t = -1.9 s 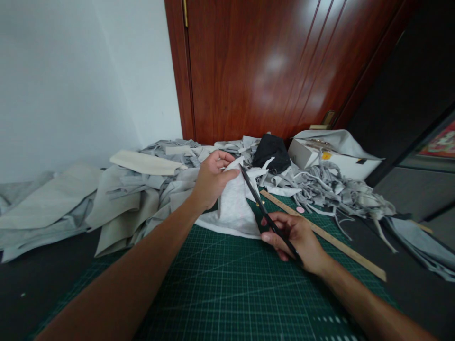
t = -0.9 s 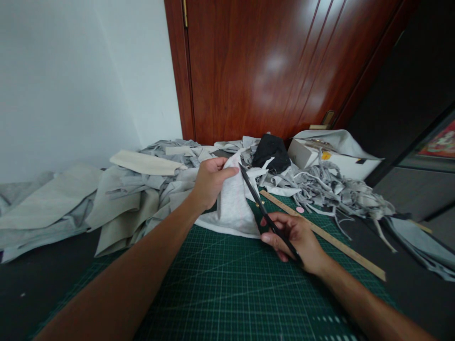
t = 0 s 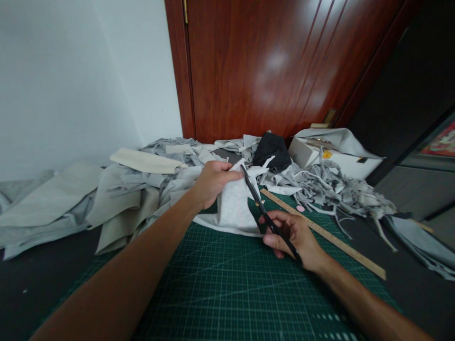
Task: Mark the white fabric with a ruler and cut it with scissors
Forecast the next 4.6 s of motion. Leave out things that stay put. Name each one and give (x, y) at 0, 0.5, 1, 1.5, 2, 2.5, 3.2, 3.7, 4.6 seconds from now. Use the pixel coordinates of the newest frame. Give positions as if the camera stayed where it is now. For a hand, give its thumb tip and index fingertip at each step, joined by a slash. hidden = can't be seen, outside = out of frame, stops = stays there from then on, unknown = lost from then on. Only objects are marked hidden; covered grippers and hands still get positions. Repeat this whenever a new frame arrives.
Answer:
left hand: (246, 177)/(244, 177) (247, 177)/(245, 177) (247, 176)/(244, 177) (244, 173)/(240, 176) (246, 178)/(241, 178) (248, 180)/(245, 179) (246, 176)/(241, 175) (239, 161)/(238, 167) (241, 163)/(240, 176)

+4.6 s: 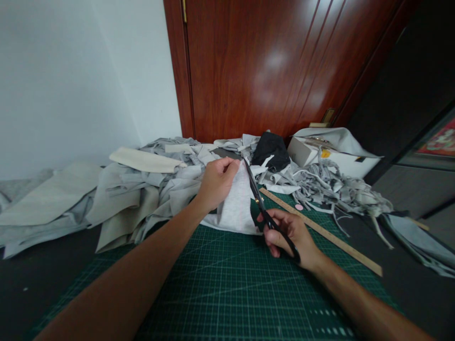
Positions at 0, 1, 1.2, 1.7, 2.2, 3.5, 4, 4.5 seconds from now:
black scissors: (264, 210) (265, 210) (265, 210) (265, 210) (265, 210) (285, 192) (296, 186) (321, 169)
white fabric piece: (237, 201) (239, 202) (239, 202) (239, 202) (239, 203) (242, 215) (247, 232) (260, 207)
left hand: (240, 162)/(239, 175) (244, 164)/(243, 177) (243, 163)/(241, 176) (244, 163)/(242, 174) (245, 164)/(242, 179) (261, 175)/(253, 192) (280, 211)/(270, 212) (243, 190)/(256, 181)
right hand: (261, 236)/(260, 225) (258, 234)/(261, 225) (255, 235)/(260, 225) (254, 236)/(259, 225) (258, 235)/(261, 225) (270, 208)/(276, 202) (278, 206)/(285, 195) (299, 185)/(307, 180)

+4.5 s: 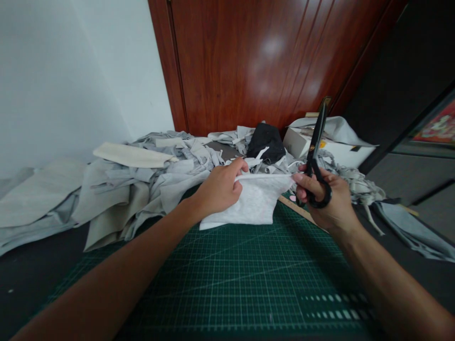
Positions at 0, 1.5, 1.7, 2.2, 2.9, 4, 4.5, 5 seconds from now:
black scissors: (313, 159) (260, 191) (260, 192) (261, 191) (274, 182) (246, 214) (246, 212) (246, 210)
white fabric piece: (252, 200) (243, 204) (243, 204) (242, 206) (255, 195) (224, 173) (228, 175) (230, 176)
left hand: (235, 183)/(248, 173) (228, 203)/(236, 206) (237, 211)/(234, 205) (224, 215)/(238, 204) (247, 206)/(246, 173) (210, 173)/(207, 142) (209, 172)/(212, 152) (213, 173)/(213, 156)
right hand: (291, 177)/(300, 171) (248, 198)/(253, 200) (248, 199)/(254, 200) (249, 201)/(254, 201) (263, 194)/(268, 193) (243, 249)/(243, 229) (244, 243)/(243, 228) (243, 239)/(244, 225)

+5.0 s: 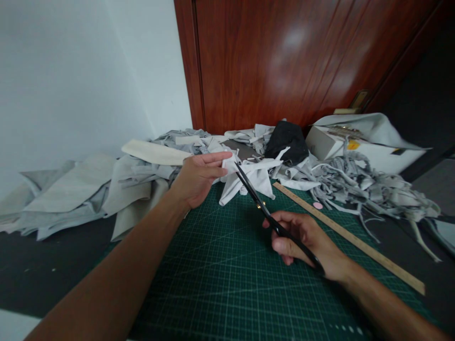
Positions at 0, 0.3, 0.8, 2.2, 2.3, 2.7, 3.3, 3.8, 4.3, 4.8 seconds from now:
left hand: (233, 172)/(234, 155) (240, 175)/(238, 153) (240, 177)/(237, 153) (239, 175)/(234, 150) (237, 173)/(233, 147) (243, 175)/(237, 145) (247, 175)/(240, 151) (243, 171)/(236, 146) (240, 172)/(237, 157) (244, 174)/(233, 167)
right hand: (266, 247)/(263, 231) (266, 246)/(263, 230) (263, 248)/(261, 231) (257, 251)/(258, 232) (256, 251)/(257, 231) (253, 251)/(257, 232) (252, 246)/(257, 229) (256, 243)/(257, 231) (257, 241)/(256, 230) (254, 239)/(256, 230)

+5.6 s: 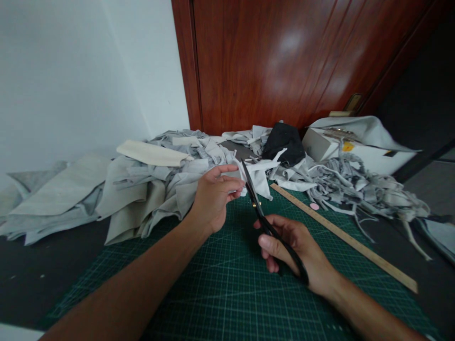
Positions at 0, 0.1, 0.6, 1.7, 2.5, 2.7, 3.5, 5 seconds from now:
black scissors: (261, 215) (261, 215) (260, 216) (262, 218) (260, 218) (262, 217) (260, 223) (252, 237)
white fabric piece: (253, 176) (253, 177) (253, 176) (253, 177) (251, 176) (251, 175) (251, 177) (246, 185)
left hand: (248, 183)/(238, 169) (248, 183)/(237, 170) (247, 184)/(238, 167) (246, 189)/(237, 166) (244, 187)/(232, 163) (246, 187)/(218, 151) (235, 172)/(239, 172) (245, 173)/(235, 193)
right hand: (252, 238)/(255, 233) (253, 238)/(255, 233) (250, 244)/(257, 235) (253, 239)/(257, 236) (255, 237)/(257, 236) (257, 235)/(257, 236) (250, 243)/(256, 240) (241, 270)/(247, 251)

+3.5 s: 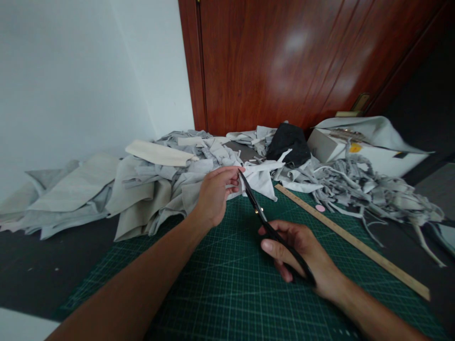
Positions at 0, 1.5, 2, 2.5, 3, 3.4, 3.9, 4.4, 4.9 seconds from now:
black scissors: (266, 224) (258, 237) (256, 237) (254, 235) (259, 229) (259, 228) (259, 226) (261, 226) (262, 223)
white fabric piece: (257, 177) (252, 185) (261, 182) (248, 179) stops
left hand: (241, 172)/(245, 172) (251, 173)/(241, 193) (251, 195)/(259, 181) (242, 173)/(233, 177) (228, 158)/(230, 158) (230, 169)/(226, 163) (225, 175)/(228, 153) (227, 175)/(229, 152) (233, 180)/(230, 146)
right hand: (256, 243)/(261, 240) (246, 269)/(252, 251) (245, 267)/(251, 252) (246, 267)/(251, 252) (248, 259)/(256, 247) (249, 257)/(257, 245) (252, 249)/(256, 244) (254, 254)/(255, 244) (255, 253)/(257, 241)

